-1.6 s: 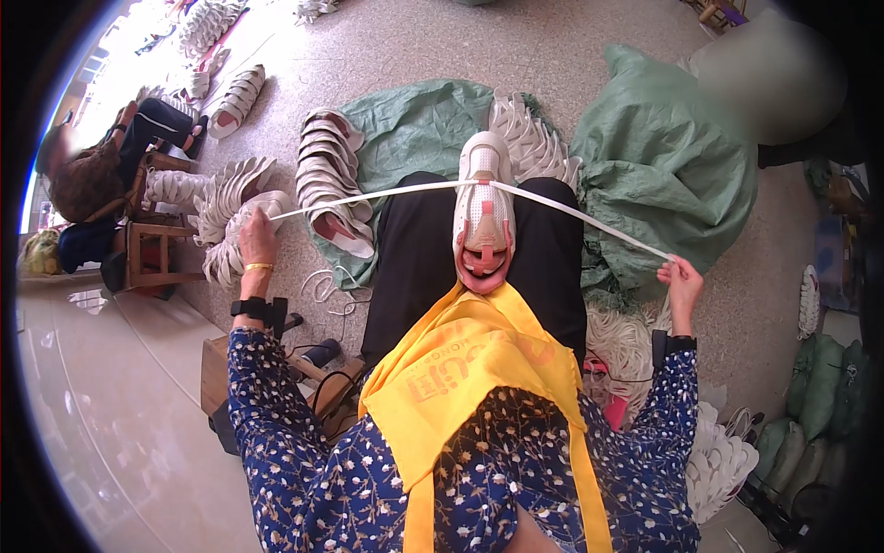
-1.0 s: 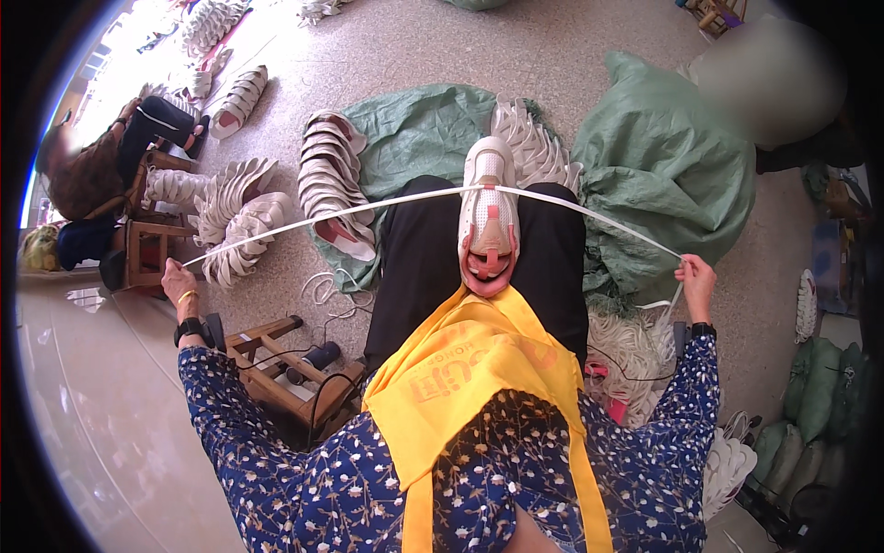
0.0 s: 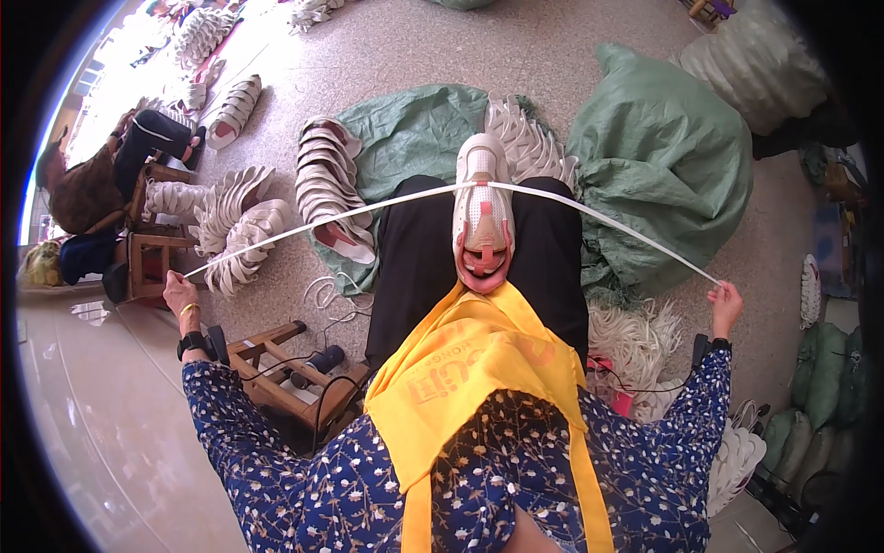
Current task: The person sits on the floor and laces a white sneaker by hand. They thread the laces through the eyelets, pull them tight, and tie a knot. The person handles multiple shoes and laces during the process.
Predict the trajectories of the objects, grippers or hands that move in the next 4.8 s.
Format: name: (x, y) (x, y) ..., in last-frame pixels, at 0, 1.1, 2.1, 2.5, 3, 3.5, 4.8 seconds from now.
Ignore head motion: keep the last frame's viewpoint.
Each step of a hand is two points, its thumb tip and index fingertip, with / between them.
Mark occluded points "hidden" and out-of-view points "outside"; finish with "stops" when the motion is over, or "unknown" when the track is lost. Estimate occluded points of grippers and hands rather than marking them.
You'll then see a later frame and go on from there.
left hand: (180, 274)/(178, 275) (184, 240)/(181, 242) (435, 216)/(426, 220) (453, 185)/(444, 182) (454, 187)/(446, 184) (456, 176)/(452, 176) (467, 181)/(461, 177)
right hand: (722, 284)/(719, 279) (741, 259)/(735, 262) (525, 209)/(523, 208) (508, 171)/(502, 160) (507, 177)/(500, 171) stops

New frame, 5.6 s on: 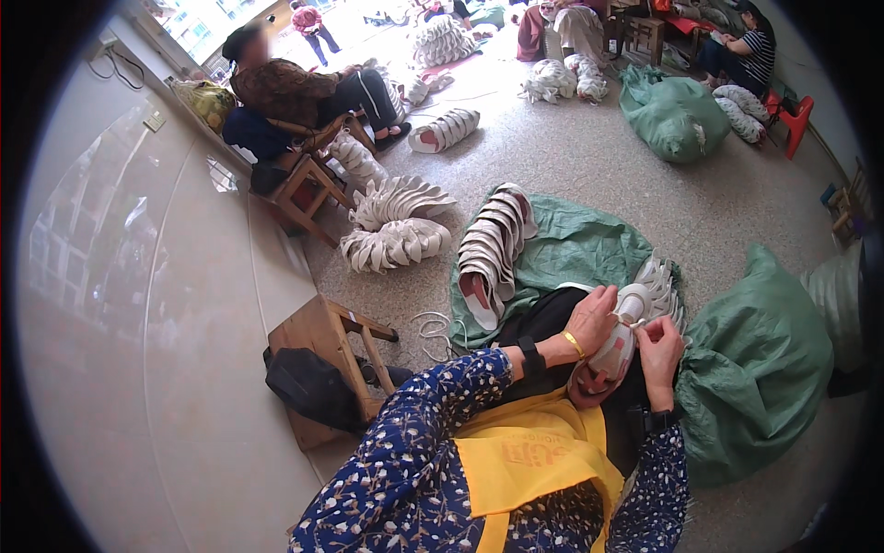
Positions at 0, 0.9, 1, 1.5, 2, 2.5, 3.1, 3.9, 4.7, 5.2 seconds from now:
left hand: (612, 314)/(611, 303) (625, 325)/(613, 306) (624, 324)/(611, 305) (626, 326)/(609, 302) (624, 330)/(610, 303) (624, 332)/(610, 304) (624, 334)/(610, 305) (618, 334)/(611, 311) (603, 325)/(606, 309) (605, 327)/(605, 316)
right hand: (640, 327)/(647, 327) (631, 342)/(635, 331) (630, 340)/(634, 330) (629, 329)/(631, 327) (627, 330)/(629, 328) (629, 332)/(632, 330) (633, 334)/(634, 332) (631, 340)/(629, 336) (627, 337)/(627, 329) (613, 330)/(616, 328)

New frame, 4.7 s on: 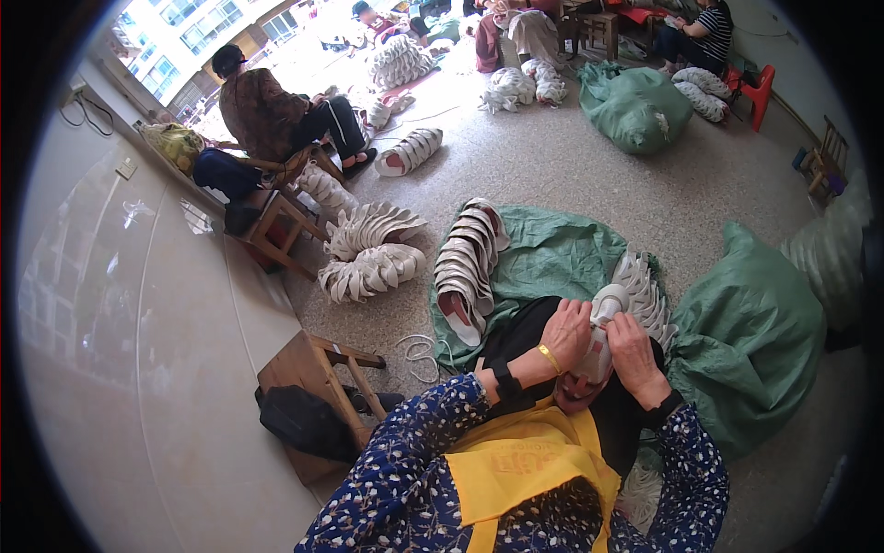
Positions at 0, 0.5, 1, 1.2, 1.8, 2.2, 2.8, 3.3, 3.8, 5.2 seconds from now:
white and pink sneaker: (594, 355) (589, 360) (586, 360) (585, 361) (585, 361) (590, 348) (612, 366) (612, 366) (612, 366) (594, 352)
white shoelace: (602, 321) (600, 317) (600, 316) (600, 315) (597, 314) (597, 324) (651, 326) (655, 313) (653, 302) (641, 272)
left hand: (585, 328)/(586, 312) (587, 330)/(586, 319) (588, 333)/(588, 323) (589, 329)/(589, 317) (588, 322)/(588, 316) (582, 317)/(579, 313) (630, 332)/(626, 320) (654, 309)/(653, 310) (650, 297)/(646, 306) (606, 344)/(612, 316)
right hand: (611, 337)/(610, 329) (595, 332)/(597, 330) (592, 326)/(594, 327) (591, 323)/(595, 324) (592, 322)/(597, 322) (603, 340)/(605, 340) (678, 321)/(675, 324) (685, 290)/(679, 281) (670, 290)/(660, 285) unknown

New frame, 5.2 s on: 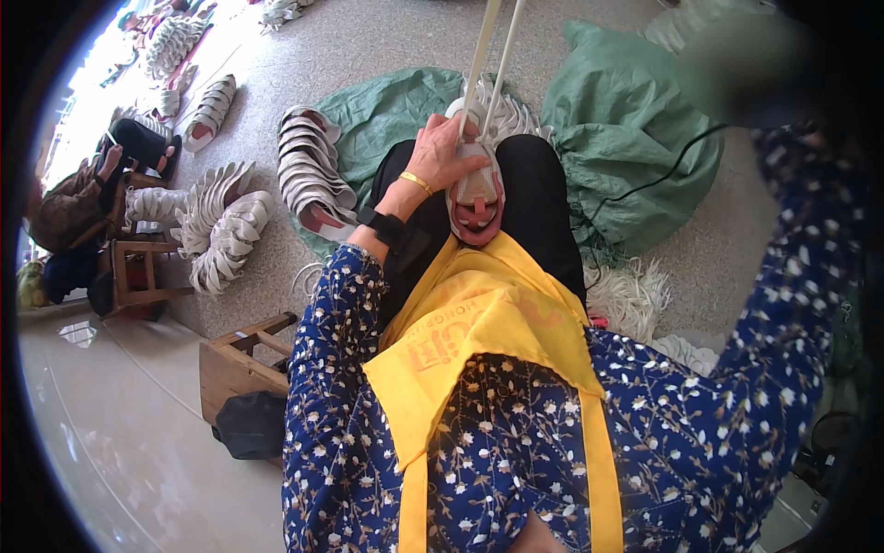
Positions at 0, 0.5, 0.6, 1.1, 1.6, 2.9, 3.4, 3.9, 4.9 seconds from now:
white shoelace: (483, 76) (497, 84) (500, 83) (534, 173) (417, 212) (433, 205) (450, 187) (466, 159) (466, 161)
left hand: (482, 164)/(473, 134) (458, 156)/(449, 143) (470, 154)/(462, 139) (432, 217)/(412, 210) (296, 233)/(287, 242) (414, 198)/(409, 186) (381, 211)/(373, 205) (321, 239)/(324, 229) (439, 153)/(432, 151)

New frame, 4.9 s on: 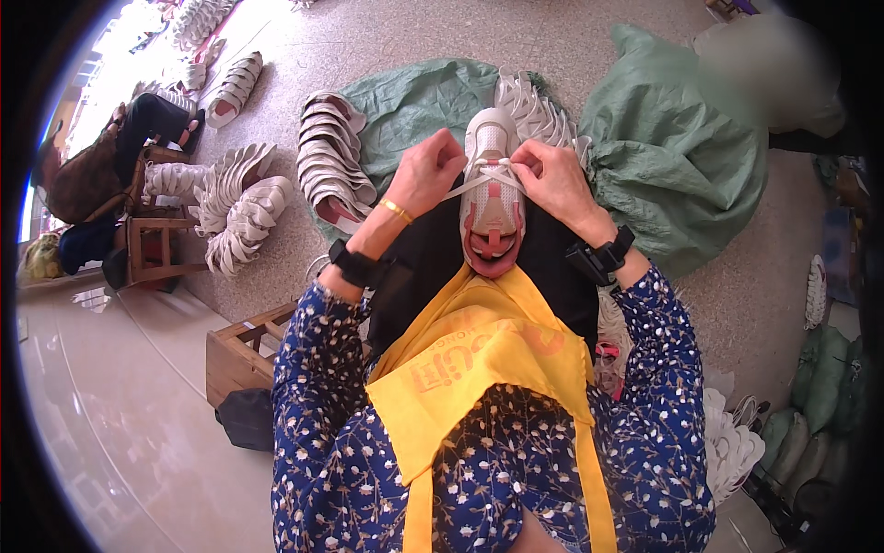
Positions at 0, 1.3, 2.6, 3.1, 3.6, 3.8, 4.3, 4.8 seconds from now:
left hand: (462, 161)/(455, 158) (479, 185)/(461, 170) (456, 182)/(444, 175) (449, 187)/(441, 183) (355, 190)/(349, 192) (274, 203)/(270, 204) (200, 236)/(196, 237) (201, 240)/(198, 238)
right hand: (516, 164)/(519, 161) (515, 185)/(524, 182) (532, 191)/(540, 187) (558, 189)/(558, 184) (657, 226)/(653, 221) (676, 235)/(672, 228) (711, 244)/(707, 235) (717, 257)/(714, 252)

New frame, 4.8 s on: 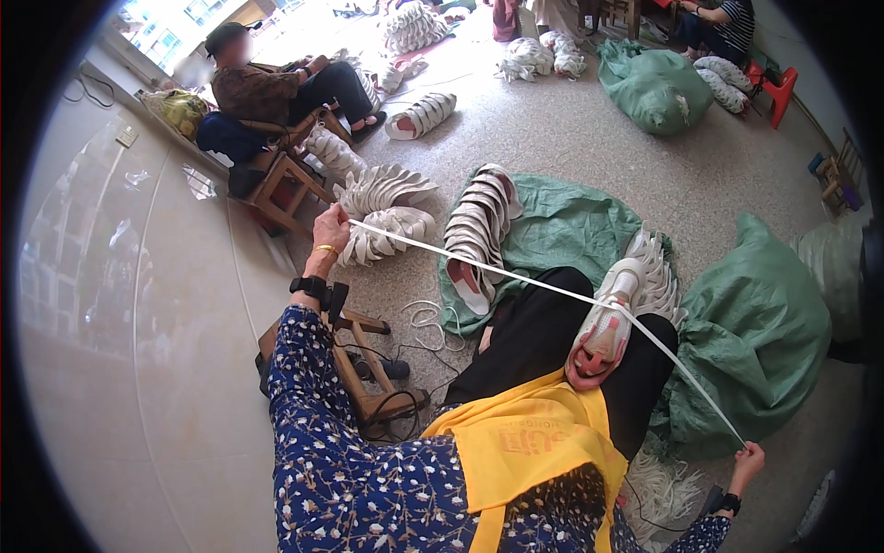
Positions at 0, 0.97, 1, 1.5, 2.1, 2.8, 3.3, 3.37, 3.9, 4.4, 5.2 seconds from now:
left hand: (345, 219)/(343, 216) (555, 343)/(545, 344) (559, 339)/(550, 339) (589, 298)/(583, 294) (584, 297)/(582, 295) (589, 293)/(586, 292) (592, 297)/(585, 293) (593, 298)/(585, 294) (601, 302)/(598, 299) (598, 299)/(593, 291) (621, 319)/(607, 291)
right hand: (748, 446)/(748, 442) (643, 363)/(634, 360) (641, 357)/(635, 353) (640, 310)/(638, 303) (636, 313)/(637, 311) (631, 316)/(634, 314) (634, 319)/(636, 317) (634, 318)/(636, 316) (633, 318)/(634, 316) (634, 318)/(645, 314) (633, 324)/(638, 318)

